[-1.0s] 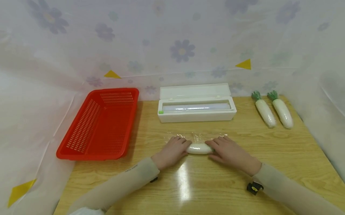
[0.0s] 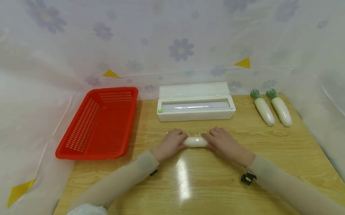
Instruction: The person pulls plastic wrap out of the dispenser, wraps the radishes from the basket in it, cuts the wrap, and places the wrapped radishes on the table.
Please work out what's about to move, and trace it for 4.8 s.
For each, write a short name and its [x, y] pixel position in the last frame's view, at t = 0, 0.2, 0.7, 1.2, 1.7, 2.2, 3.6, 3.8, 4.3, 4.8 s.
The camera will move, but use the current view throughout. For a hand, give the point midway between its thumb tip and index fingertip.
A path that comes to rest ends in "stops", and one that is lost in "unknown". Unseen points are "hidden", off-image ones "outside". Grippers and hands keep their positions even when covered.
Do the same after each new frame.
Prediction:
white radish with green leaves: [197, 142] [197, 140] [197, 137] [197, 134] [196, 132] [196, 132] [199, 141] stops
left hand: [190, 143] [189, 141] [189, 139] [186, 137] [186, 135] [185, 135] [187, 143] [186, 146] [184, 143] [182, 142]
right hand: [206, 141] [207, 141] [206, 137] [206, 133] [205, 132] [206, 132] [210, 140] stops

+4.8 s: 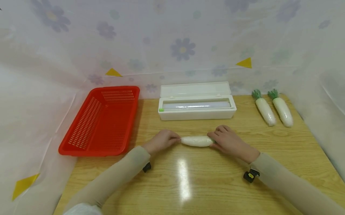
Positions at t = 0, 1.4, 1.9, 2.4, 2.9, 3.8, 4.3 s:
left hand: [182, 141] [191, 137] [192, 138] [193, 138] [193, 138] [189, 137] [186, 136]
right hand: [211, 141] [211, 140] [210, 139] [210, 139] [210, 139] [227, 136] [224, 135]

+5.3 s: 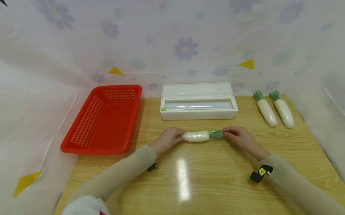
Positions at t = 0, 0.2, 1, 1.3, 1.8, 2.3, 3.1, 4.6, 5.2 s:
white radish with green leaves: [199, 136] [199, 136] [199, 138] [200, 141] [199, 138] [198, 142] [198, 144] [204, 151] [210, 152]
left hand: [188, 136] [188, 136] [190, 139] [191, 141] [189, 140] [190, 143] [191, 147] [206, 152] [206, 150]
right hand: [225, 133] [225, 131] [223, 132] [220, 134] [212, 134] [208, 141] [206, 144] [213, 143] [212, 143]

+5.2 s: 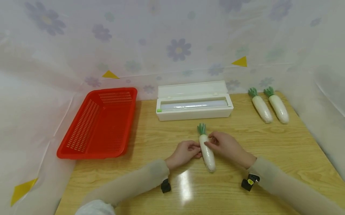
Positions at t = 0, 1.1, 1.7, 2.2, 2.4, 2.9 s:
white radish with green leaves: [206, 150] [206, 151] [227, 144] [252, 113] [252, 109] [246, 108]
left hand: [203, 149] [179, 135] [174, 136] [172, 136] stops
right hand: [208, 142] [209, 152] [229, 141] [254, 112] [254, 110] [249, 111]

